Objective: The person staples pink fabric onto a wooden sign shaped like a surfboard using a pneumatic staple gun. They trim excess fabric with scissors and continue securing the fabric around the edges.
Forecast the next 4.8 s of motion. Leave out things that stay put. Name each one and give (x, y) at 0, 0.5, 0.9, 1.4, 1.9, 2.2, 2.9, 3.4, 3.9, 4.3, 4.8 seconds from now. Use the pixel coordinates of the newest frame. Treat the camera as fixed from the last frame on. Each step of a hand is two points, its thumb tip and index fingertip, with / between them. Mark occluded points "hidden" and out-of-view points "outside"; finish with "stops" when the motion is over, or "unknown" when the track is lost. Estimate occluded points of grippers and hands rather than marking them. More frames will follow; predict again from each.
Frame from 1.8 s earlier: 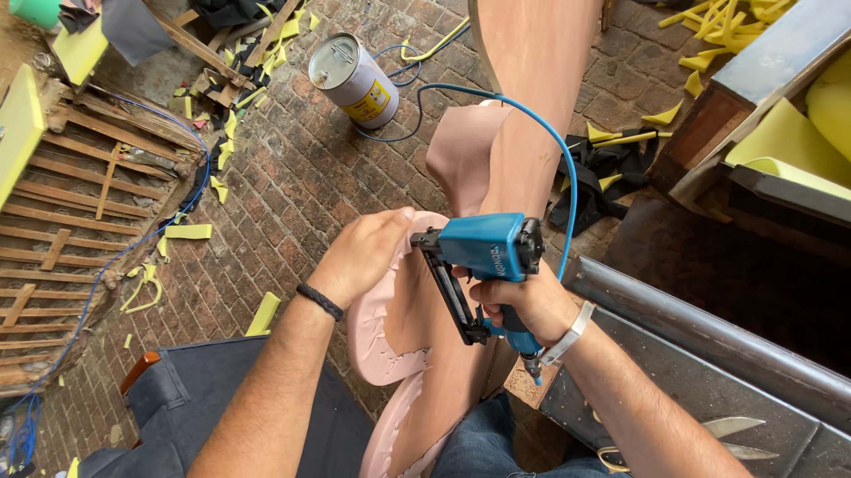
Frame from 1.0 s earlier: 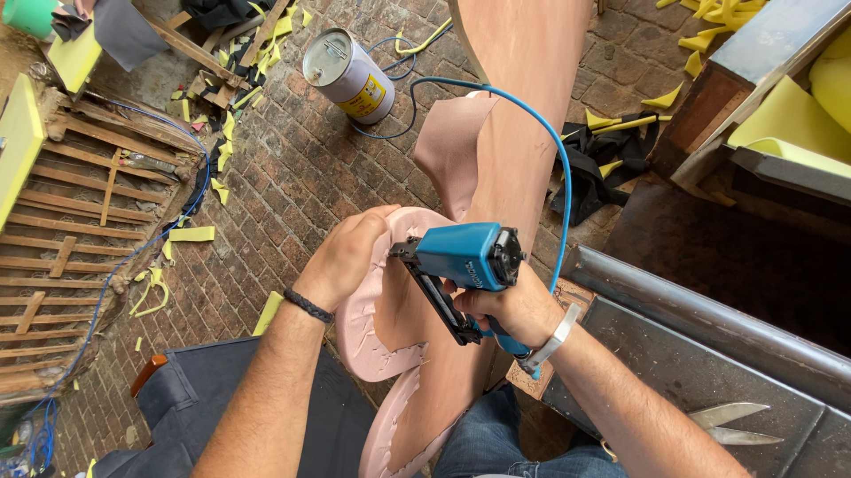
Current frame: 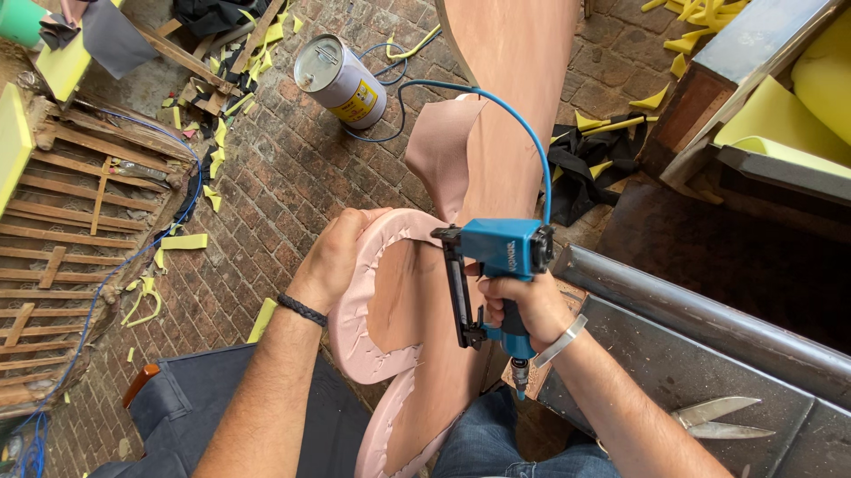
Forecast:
pink fabric: (366, 266) (365, 265) (366, 263) (366, 268) (369, 264) (371, 262) (376, 259) (374, 257) (375, 258) (390, 250) (482, 199)
blue air hose: (535, 138) (527, 132) (524, 132) (532, 133) (533, 132) (536, 131) (539, 130) (543, 128) (549, 129) (553, 123) (565, 152)
left hand: (361, 212)/(407, 217) (364, 211)/(408, 215) (366, 212)/(413, 217) (364, 199)/(411, 209) (365, 193)/(410, 206) (369, 190)/(413, 207) (376, 179)/(416, 195) (379, 173)/(421, 193) (382, 173)/(422, 193) (398, 169)/(429, 190) (502, 216)/(515, 220)
right hand: (480, 288)/(468, 269) (481, 282)/(472, 276) (487, 288)/(478, 282) (474, 332)/(461, 306) (463, 343)/(458, 308) (454, 328)/(444, 303) (461, 349)/(459, 314) (458, 342)/(454, 308) (458, 356)/(463, 342) (493, 359)/(494, 335) (628, 402)/(649, 323)

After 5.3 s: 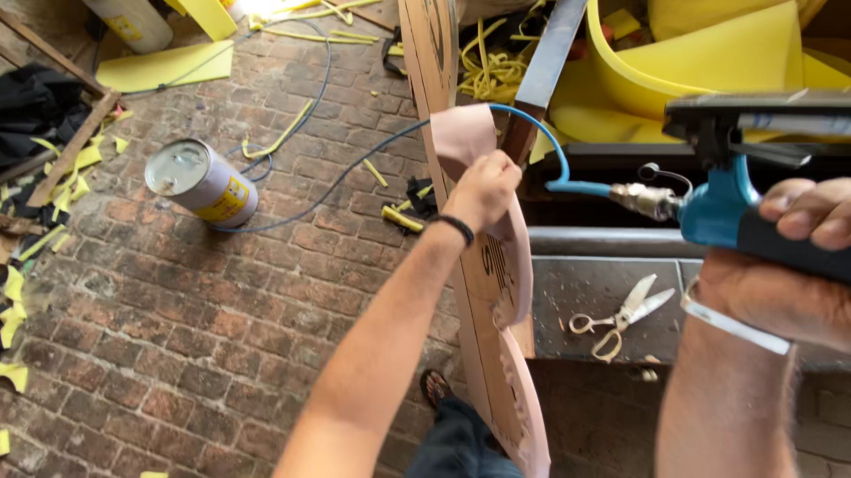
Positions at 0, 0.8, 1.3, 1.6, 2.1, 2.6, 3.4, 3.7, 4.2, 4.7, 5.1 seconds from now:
pink fabric: (499, 199) (512, 217) (512, 217) (508, 230) (516, 264) (521, 278) (520, 280) (509, 275) (497, 260) stops
blue air hose: (552, 139) (387, 212) (382, 246) (397, 271) (423, 255) (419, 267) (423, 265) (420, 248) (410, 195) (414, 218) (341, 232)
left hand: (514, 168)/(514, 171) (384, 201)/(390, 198) (348, 238)/(372, 243) (491, 235)/(523, 224) (506, 286)/(508, 259) (514, 286)/(523, 263) (523, 250)/(543, 269) (507, 247)/(534, 256) (364, 323)/(411, 346) (314, 337)/(351, 365) (351, 396)/(358, 406)
right hand: (827, 247)/(802, 235) (619, 224)/(621, 185) (439, 322)/(442, 325) (426, 321)/(431, 334) (441, 306)/(469, 322) (449, 306)/(470, 321) (439, 312)/(459, 331) (404, 336)/(432, 345) (355, 378)/(389, 378) (308, 429)/(335, 428) (301, 416)/(327, 414)

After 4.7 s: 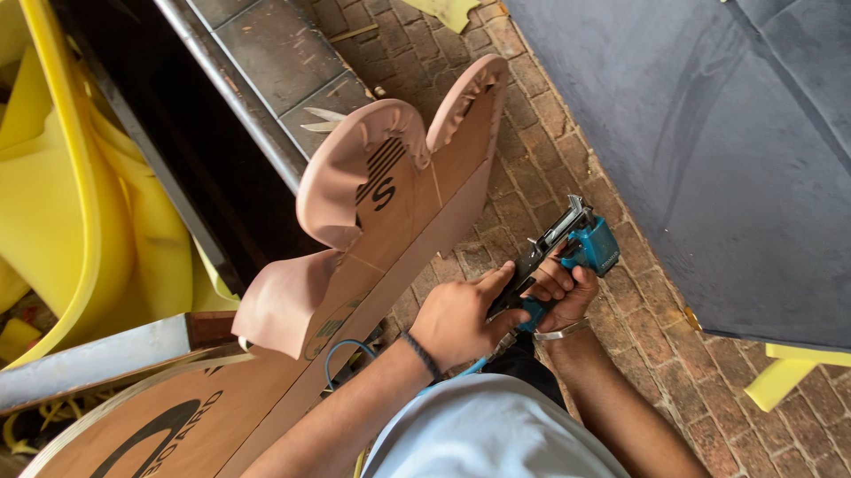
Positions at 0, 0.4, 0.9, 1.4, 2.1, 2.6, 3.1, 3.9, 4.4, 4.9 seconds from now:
pink fabric: (323, 232) (323, 232) (323, 232) (323, 232) (323, 232) (336, 185) (341, 176) (352, 182) (345, 177) (348, 172)
blue air hose: (339, 345) (408, 396) (409, 397) (404, 399) (383, 403) (394, 320) (384, 300) (368, 297) (366, 298) (386, 300)
left hand: (514, 316)/(504, 265) (524, 238)/(525, 230) (536, 253)/(535, 246) (463, 237)/(472, 192) (420, 234)/(452, 269) (329, 210)/(314, 191) (346, 205)/(318, 196) (346, 211)/(333, 194) (340, 218)/(327, 192) (340, 197)/(328, 186)
right hand: (578, 268)/(557, 251) (576, 273)/(554, 257) (575, 285)/(553, 268) (573, 285)/(552, 269) (491, 247)/(456, 225) (374, 202)/(384, 196) (372, 189)/(393, 178) (399, 269)/(412, 275) (392, 260)/(399, 262) (412, 243)/(414, 227)

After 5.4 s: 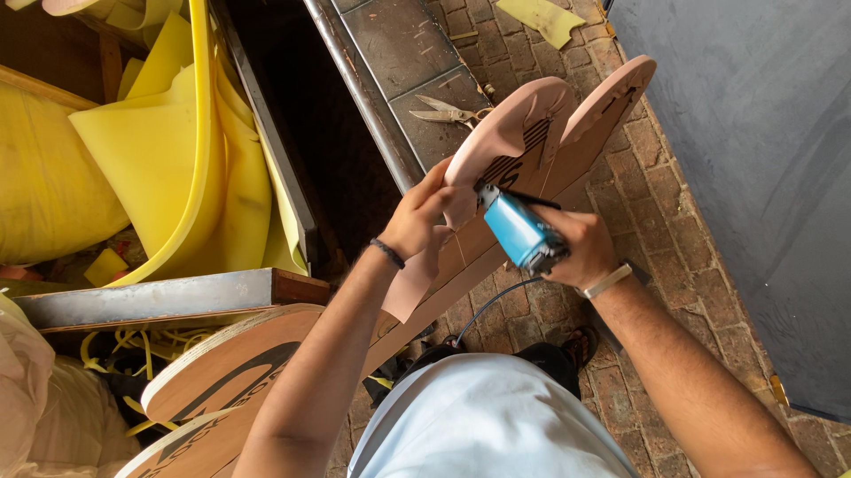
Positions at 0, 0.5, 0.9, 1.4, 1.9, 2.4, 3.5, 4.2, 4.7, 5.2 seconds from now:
pink fabric: (468, 166) (468, 168) (495, 132) (489, 136) (486, 138) (473, 155) (421, 249) (410, 255) (402, 260) (406, 267)
blue air hose: (492, 300) (493, 290) (501, 286) (505, 287) (504, 281) (499, 282) (499, 297) (440, 326) (442, 333) (402, 348)
left hand: (450, 190)/(458, 161) (428, 192)/(456, 161) (491, 133)/(485, 110) (487, 147)/(490, 106) (483, 157)/(486, 114) (453, 137)/(484, 120) (409, 199)/(406, 191) (398, 234)/(386, 237) (394, 249)/(386, 219) (368, 259)/(377, 250)
right hand: (520, 236)/(524, 207) (520, 227)/(526, 203) (542, 228)/(552, 235) (532, 221)/(543, 226) (529, 222)/(540, 231) (524, 219)/(537, 232) (535, 262)/(541, 260) (482, 326)/(491, 328) (476, 321)/(485, 320) (449, 309)/(449, 314)

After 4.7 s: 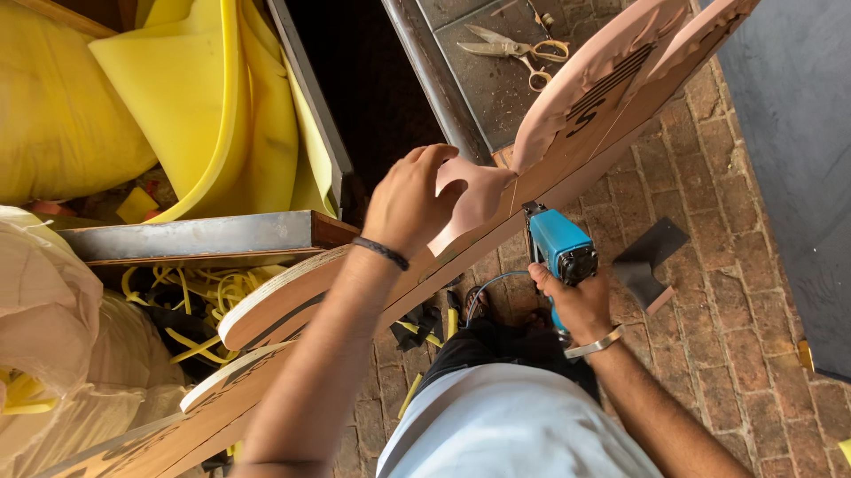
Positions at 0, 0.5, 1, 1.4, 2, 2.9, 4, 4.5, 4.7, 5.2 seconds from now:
pink fabric: (472, 197) (462, 208) (466, 217) (475, 211) (482, 211) (478, 208) (475, 192) (472, 187) stops
blue air hose: (495, 279) (454, 291) (405, 366) (408, 362) (414, 354) (437, 313) (499, 302) (491, 306) (494, 310) (472, 320)
left hand: (459, 186)/(451, 153) (420, 199)/(427, 191) (433, 225)/(430, 230) (442, 225)/(442, 232) (455, 228)/(456, 228) (439, 242)/(436, 224) (443, 206)/(446, 195) (446, 198)/(442, 192) stops
right hand: (532, 267)/(540, 267) (507, 253)/(504, 259) (456, 261)/(464, 262) (455, 255)/(461, 261) (449, 251)/(464, 251) (464, 327)/(472, 315) (549, 327)/(563, 327) (577, 334)/(584, 334) (589, 338)/(596, 335) (577, 326)/(584, 326)

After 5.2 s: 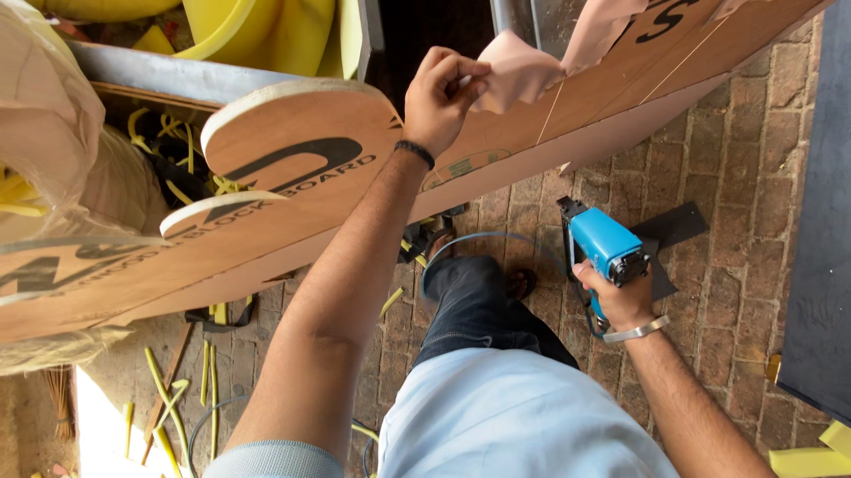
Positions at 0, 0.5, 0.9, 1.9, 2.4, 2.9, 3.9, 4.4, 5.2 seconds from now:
blue air hose: (472, 236) (473, 228) (464, 211) (444, 214) (453, 222) (472, 218) (459, 219) (466, 223) (469, 221)
left hand: (484, 84)/(484, 73) (494, 85)/(484, 73) (484, 98)/(486, 69) (475, 97)/(476, 86) (524, 75)/(515, 47) (502, 95)/(519, 57) (487, 83)/(519, 59) (487, 66)/(517, 58) (478, 43)/(501, 39)
right hand: (577, 268)/(584, 269) (541, 221)/(545, 223) (503, 177)/(513, 173) (484, 178)/(496, 161) (494, 193)/(502, 191) (516, 168)/(520, 151) (486, 176)/(489, 159) (522, 167)/(526, 150) (592, 183)/(582, 154)

